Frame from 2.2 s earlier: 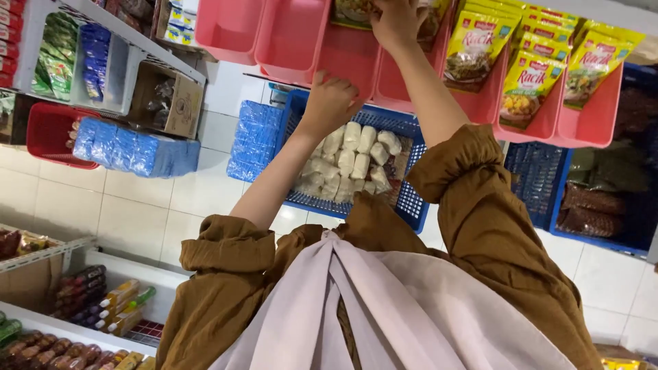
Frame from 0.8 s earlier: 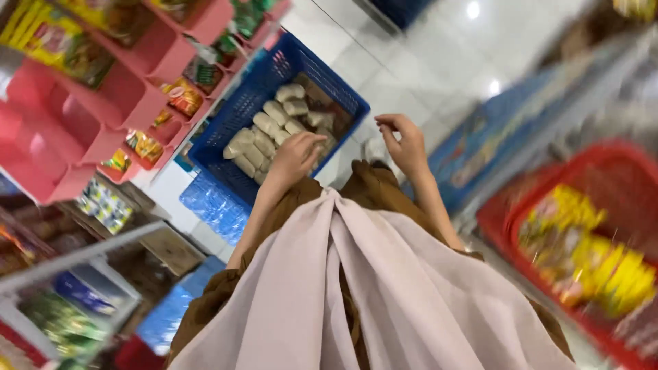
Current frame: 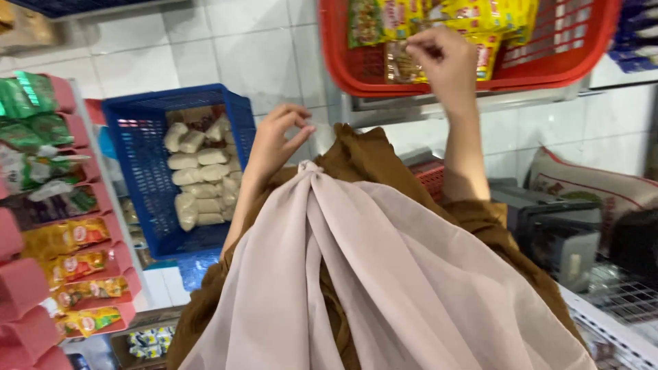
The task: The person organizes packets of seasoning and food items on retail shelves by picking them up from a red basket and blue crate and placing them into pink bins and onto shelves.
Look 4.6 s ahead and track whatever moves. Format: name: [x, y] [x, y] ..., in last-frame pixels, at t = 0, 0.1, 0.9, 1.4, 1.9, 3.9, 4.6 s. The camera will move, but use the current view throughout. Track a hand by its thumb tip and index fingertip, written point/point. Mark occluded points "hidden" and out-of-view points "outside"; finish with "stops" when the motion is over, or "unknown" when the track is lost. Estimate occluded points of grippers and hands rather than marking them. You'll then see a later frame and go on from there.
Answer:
yellow Racik seasoning packet: [468, 49] [468, 49] [447, 23] [457, 25] [295, 102] hidden hidden
left hand: [310, 131]/[303, 129] [349, 110]/[341, 109] [440, 46]/[433, 31] [449, 39]/outside [304, 135]/[285, 111] [5, 362]/outside outside
right hand: [410, 46]/[413, 40] [453, 29]/[466, 35] [463, 49]/[456, 50] [458, 6]/[459, 3] [306, 136]/[272, 94] unknown

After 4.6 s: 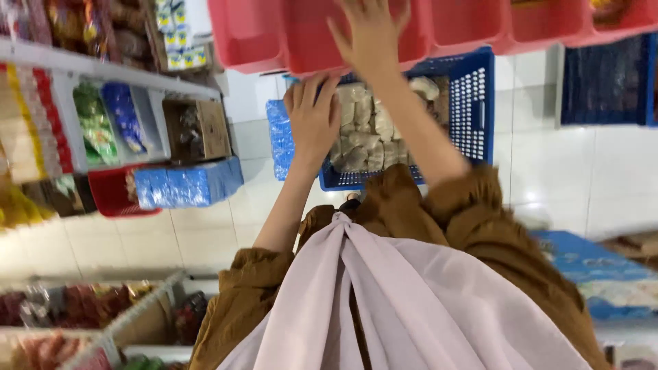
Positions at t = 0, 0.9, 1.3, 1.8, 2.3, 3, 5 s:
yellow Racik seasoning packet: hidden outside outside outside outside [533, 348] hidden
left hand: [334, 100]/[335, 81] outside outside outside outside [494, 308]/[509, 305] [328, 91]/[326, 66]
right hand: [334, 22]/[342, 1] outside outside outside outside [536, 348]/[580, 338] [331, 24]/outside

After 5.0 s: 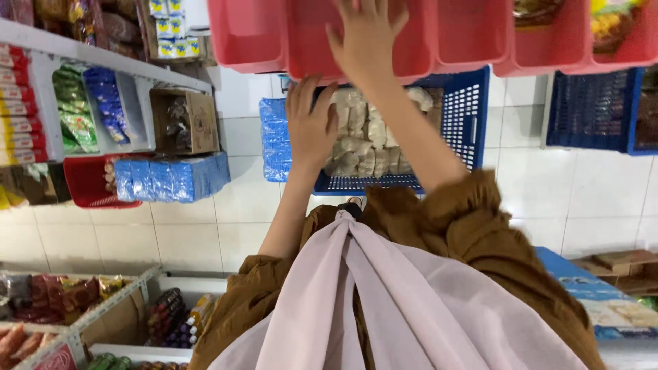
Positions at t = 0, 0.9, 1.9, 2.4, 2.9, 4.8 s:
left hand: [333, 109]/[333, 85] outside outside outside outside [288, 44]/[298, 24]
right hand: [341, 43]/[345, 12] outside outside outside outside [356, 24]/outside

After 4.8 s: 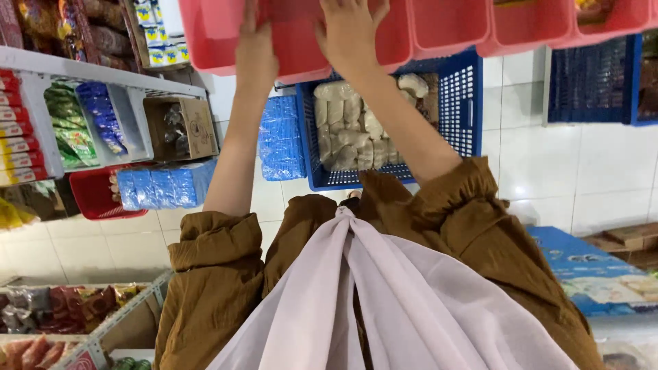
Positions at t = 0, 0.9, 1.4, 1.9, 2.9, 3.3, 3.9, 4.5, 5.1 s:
yellow Racik seasoning packet: hidden outside outside outside outside [492, 333] [389, 165] [347, 71] outside
left hand: [260, 46]/[268, 25] [533, 334]/[551, 330] outside outside outside [476, 313]/[496, 314] [379, 187]/[375, 160] [285, 27]/[281, 4] [293, 62]/[284, 46]
right hand: [322, 20]/outside outside outside unknown

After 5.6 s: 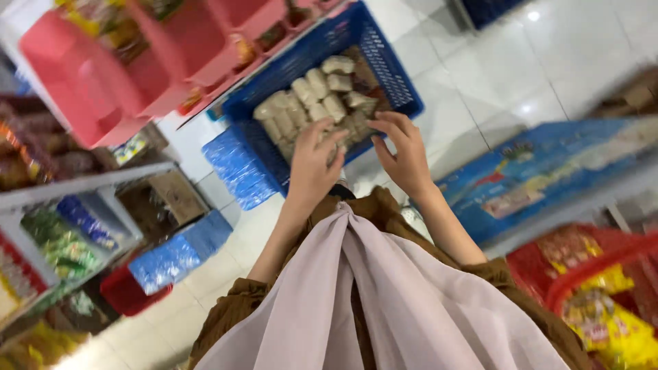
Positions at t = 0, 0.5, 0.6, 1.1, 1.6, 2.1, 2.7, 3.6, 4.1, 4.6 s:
yellow Racik seasoning packet: [596, 321] [596, 321] [596, 321] [582, 307] [640, 351] outside [465, 267] [160, 111] hidden hidden
left hand: [341, 151]/[343, 132] [568, 292]/[590, 289] [598, 321]/[621, 322] [618, 346]/[620, 341] [615, 352]/[633, 348] [616, 333]/[620, 320] [436, 265]/[452, 252] [151, 127]/[130, 115] [129, 86]/[118, 78] [152, 118]/[126, 97]
right hand: [376, 140]/[370, 122] [630, 312]/[641, 307] outside [600, 316]/[612, 305] [642, 340]/[648, 331] outside [445, 302]/[454, 282] [185, 104]/[171, 90] unknown

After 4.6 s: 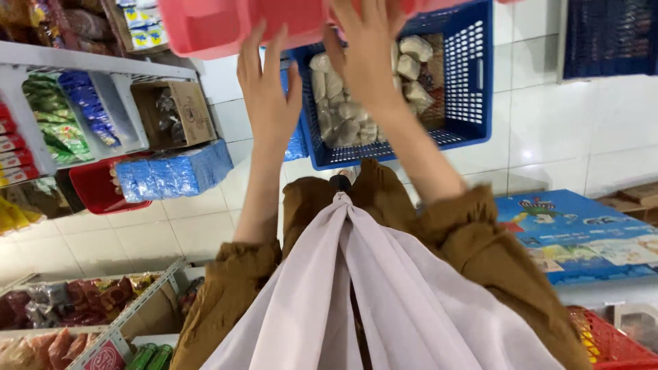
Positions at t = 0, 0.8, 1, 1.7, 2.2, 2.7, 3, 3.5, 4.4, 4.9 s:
yellow Racik seasoning packet: outside outside outside outside outside outside outside [484, 266] outside outside
left hand: [294, 68]/[285, 34] outside outside outside outside outside outside/[577, 353] [460, 278]/[465, 243] outside outside

